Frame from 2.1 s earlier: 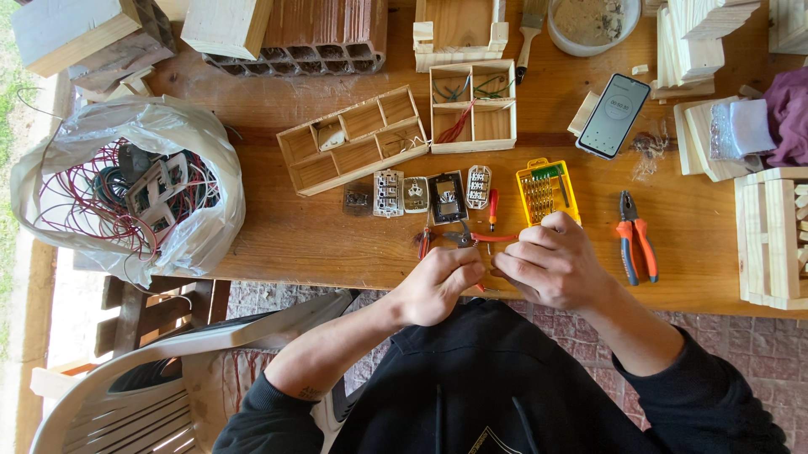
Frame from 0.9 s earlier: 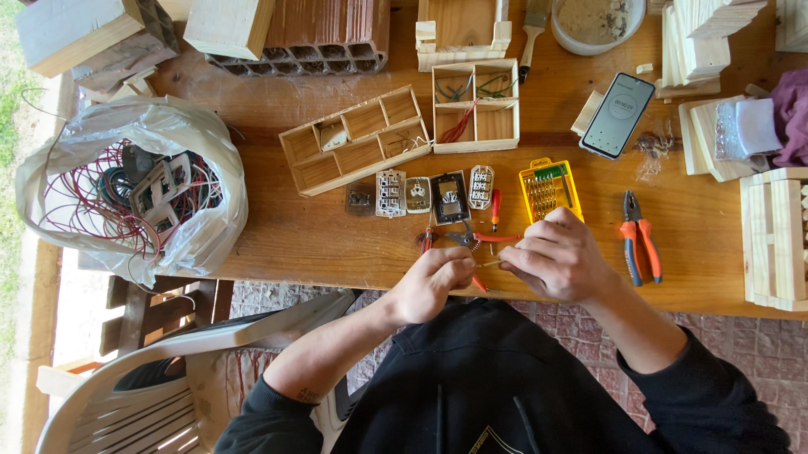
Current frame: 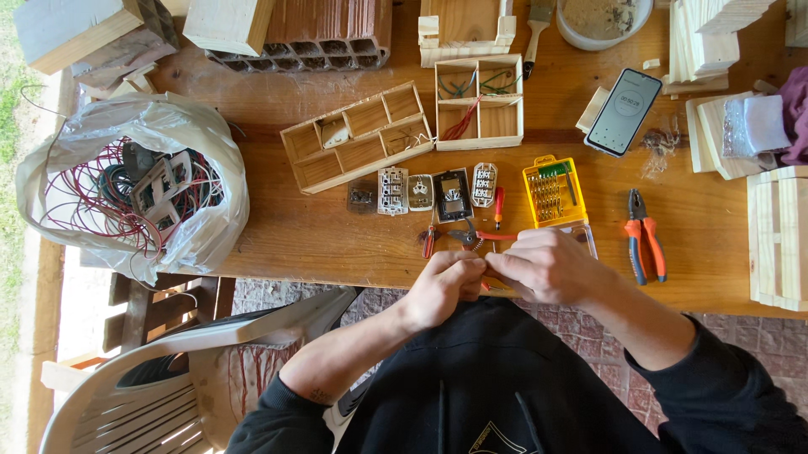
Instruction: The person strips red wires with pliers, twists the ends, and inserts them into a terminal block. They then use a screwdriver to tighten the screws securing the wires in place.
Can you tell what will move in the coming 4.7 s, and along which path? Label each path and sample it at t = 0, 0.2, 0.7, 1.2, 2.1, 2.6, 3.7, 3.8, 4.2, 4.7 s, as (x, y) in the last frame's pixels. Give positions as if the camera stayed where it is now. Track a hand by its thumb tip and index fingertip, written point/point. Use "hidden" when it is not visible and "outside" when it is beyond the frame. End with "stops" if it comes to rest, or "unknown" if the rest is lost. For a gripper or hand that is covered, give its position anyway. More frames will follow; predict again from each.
orange and grey pliers: (643, 233) (643, 233) (643, 233) (643, 233) (643, 233) (644, 225) (530, 273) (524, 271) (512, 274) (504, 272)
short thin pale wire: (485, 260) (484, 261) (491, 262) (499, 265) (563, 220) (559, 208) (511, 214) (508, 212) (495, 213) (493, 222)
left hand: (482, 260)/(468, 282) (482, 263)/(466, 280) (488, 259)/(467, 279) (494, 260)/(474, 278) (558, 227)/(551, 230) (540, 220)/(542, 222) (487, 230)/(491, 225) (486, 233)/(489, 227) (471, 231)/(474, 227) (468, 235)/(470, 233)
right hand: (497, 264)/(490, 266) (498, 266)/(482, 261) (504, 266)/(487, 258) (517, 269)/(502, 263) (648, 230)/(675, 217) (634, 248)/(655, 243) (535, 287)/(524, 283) (530, 285)/(518, 285) (520, 287)/(508, 285) (522, 274)/(498, 279)

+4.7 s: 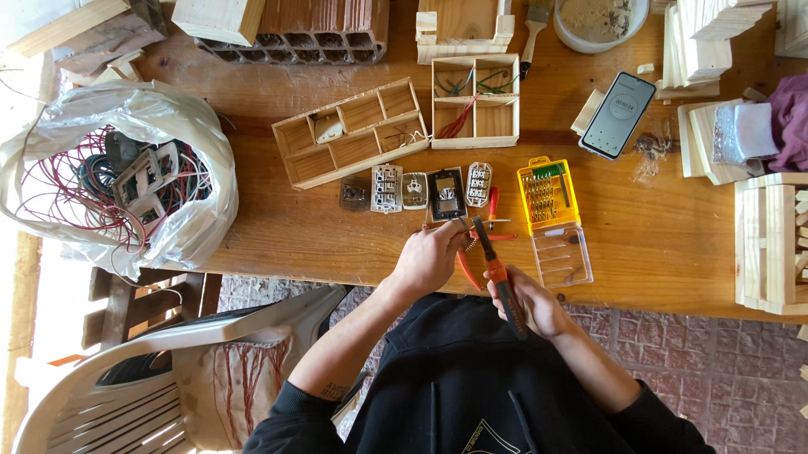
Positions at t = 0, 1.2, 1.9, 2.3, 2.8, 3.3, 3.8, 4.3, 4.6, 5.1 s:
orange and grey pliers: (497, 274) (491, 299) (525, 271) (516, 268) (495, 285) (491, 295) (491, 294) (495, 289) (500, 281) (493, 286)
short thin pale wire: (487, 223) (494, 258) (443, 211) (421, 191) (495, 237) (481, 244) (483, 245) (490, 242) (505, 237) (471, 228)
left hand: (462, 237)/(464, 234) (474, 256)/(462, 273) (409, 204)/(409, 202) (415, 200)/(413, 194) (477, 243)/(468, 255) (472, 248)/(469, 266) (471, 248)/(469, 267) (474, 246)/(469, 266) (453, 236)/(464, 231) (475, 245)/(477, 247)
right hand: (515, 277)/(491, 280) (479, 329)/(476, 318) (508, 289)/(509, 276) (499, 282)/(499, 274) (481, 304)/(479, 299) (477, 318)/(483, 308) (475, 315)/(475, 303) (480, 309)/(480, 304) (486, 302)/(488, 297) (479, 298)/(482, 297)

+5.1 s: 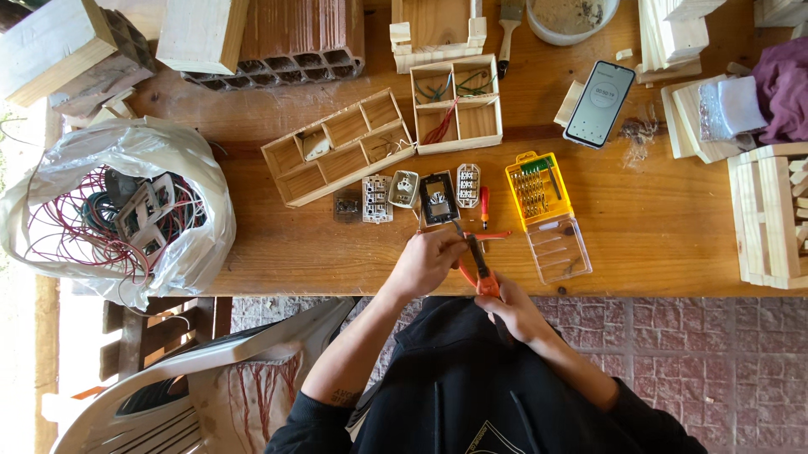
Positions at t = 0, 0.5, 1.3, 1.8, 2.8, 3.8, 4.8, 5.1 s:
orange and grey pliers: (487, 285) (499, 289) (623, 212) stops
short thin pale wire: (458, 230) (456, 225) (451, 240) (482, 250) (451, 214) (459, 207) (424, 200) (418, 203)
left hand: (464, 246)/(466, 248) (452, 234)/(451, 237) (437, 240)/(441, 248) (479, 247)/(478, 248) (436, 211)/(434, 215) (451, 207)/(457, 210) (415, 203)/(423, 207) (417, 209)/(422, 207)
right hand: (475, 299)/(479, 297) (504, 304)/(487, 297) (639, 220)/(642, 220) (484, 268)/(483, 256) (468, 209)/(464, 221) (464, 199)/(464, 222) (451, 264)/(478, 223) (464, 274)/(481, 236)

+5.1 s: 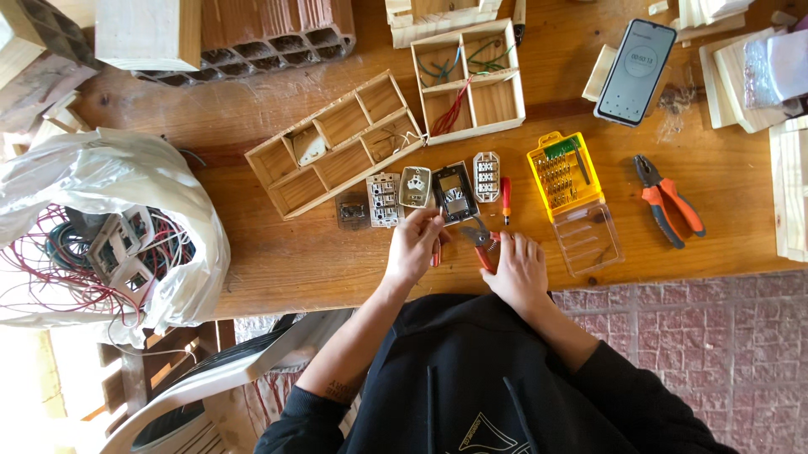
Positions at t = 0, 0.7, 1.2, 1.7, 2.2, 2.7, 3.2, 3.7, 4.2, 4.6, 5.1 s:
red-handled wire cutters: (489, 245) (483, 259) (487, 258) (490, 261) (490, 268) (496, 270) (492, 262) (492, 268) (482, 261) (487, 272) (487, 270)
short thin pale wire: (441, 211) (463, 221) (470, 232) (472, 233) (474, 235) (477, 236) (475, 237) (473, 238) (466, 239) (461, 240) (472, 237)
left hand: (440, 219)/(445, 214) (460, 226)/(461, 223) (470, 236)/(467, 230) (464, 241)/(465, 239) (468, 243)/(459, 244) (473, 235)/(473, 249) (466, 235)/(463, 236) (471, 238)/(470, 250) (446, 240)/(445, 241) (456, 251)/(460, 254) (461, 249)/(466, 244)
right hand: (485, 271)/(504, 232) (469, 285)/(465, 261) (472, 281)/(468, 259) (468, 285)/(468, 273) (468, 292)/(471, 279) (480, 291)/(480, 276) (476, 282)/(475, 256) (470, 291)/(467, 258) (466, 283)/(470, 261) (469, 303)/(467, 282) (475, 304)/(470, 271)

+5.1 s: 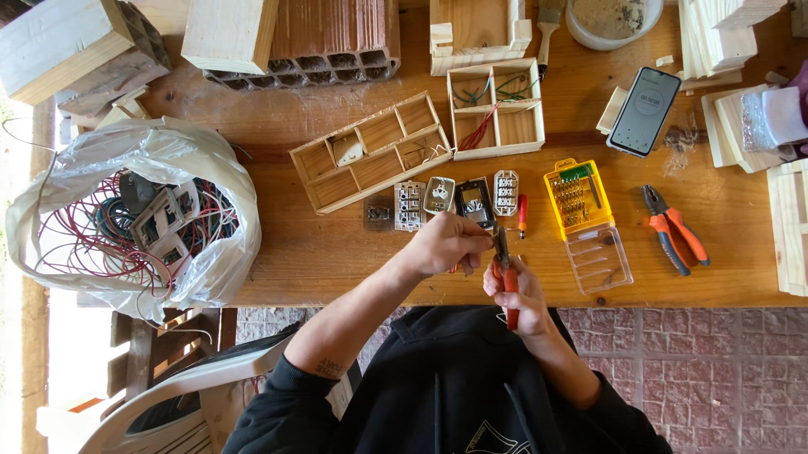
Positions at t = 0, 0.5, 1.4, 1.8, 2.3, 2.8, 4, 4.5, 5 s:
red-handled wire cutters: (508, 271) (501, 268) (506, 262) (512, 263) (508, 268) (513, 267) (484, 256) (491, 256) (491, 256)
short thin pale wire: (499, 233) (497, 229) (501, 223) (507, 219) (496, 224) (505, 228) (482, 223) (502, 236) (495, 241)
left hand: (488, 242)/(492, 241) (480, 237)/(487, 238) (486, 230)/(485, 243) (491, 228)/(490, 246) (477, 232)/(478, 231) (490, 240)/(481, 243) (474, 225)/(473, 224) (486, 230)/(482, 236) (489, 232)/(481, 235)
right hand: (495, 300)/(491, 271) (487, 292)/(484, 263) (491, 288)/(491, 273) (499, 293)/(498, 274) (494, 292)/(481, 272) (498, 296)/(488, 272) (475, 266)/(490, 245) (496, 242)/(499, 242) (495, 245)/(509, 247)

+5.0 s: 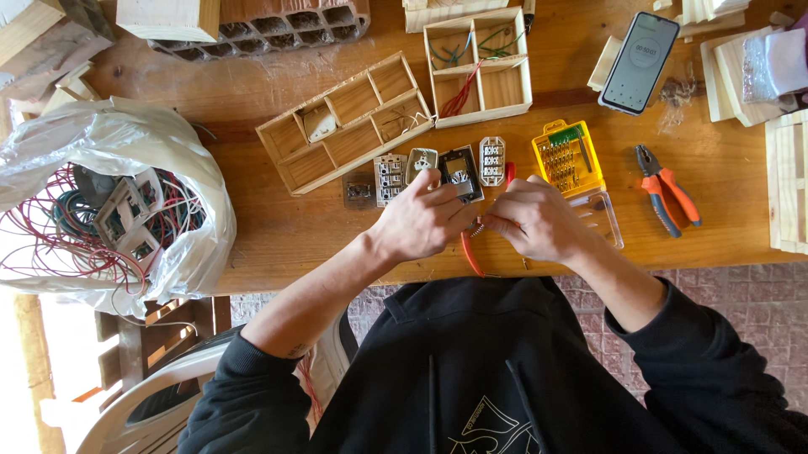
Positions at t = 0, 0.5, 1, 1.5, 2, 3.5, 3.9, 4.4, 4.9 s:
short thin pale wire: (480, 218) (478, 197) (433, 189) (441, 198) (444, 208) (469, 190) (447, 193) (441, 188) (439, 187)
red screwdriver with yellow collar: (510, 174) (510, 174) (510, 174) (510, 174) (510, 174) (512, 180) (497, 190) (468, 176) (462, 174)
left hand: (473, 211)/(465, 214) (465, 186)/(456, 197) (425, 178)/(416, 184) (432, 216)/(430, 215) (451, 243)/(452, 239) (467, 201)/(473, 201) (499, 202)/(498, 206) (462, 176)/(481, 176) (463, 174)/(478, 170)
right hand: (481, 222)/(496, 223) (506, 202)/(514, 216) (534, 187)/(532, 185) (524, 254)/(533, 253) (530, 256)/(535, 255) (505, 203)/(505, 204) (501, 225)/(499, 221) (515, 199)/(520, 194) (506, 192)/(510, 187)

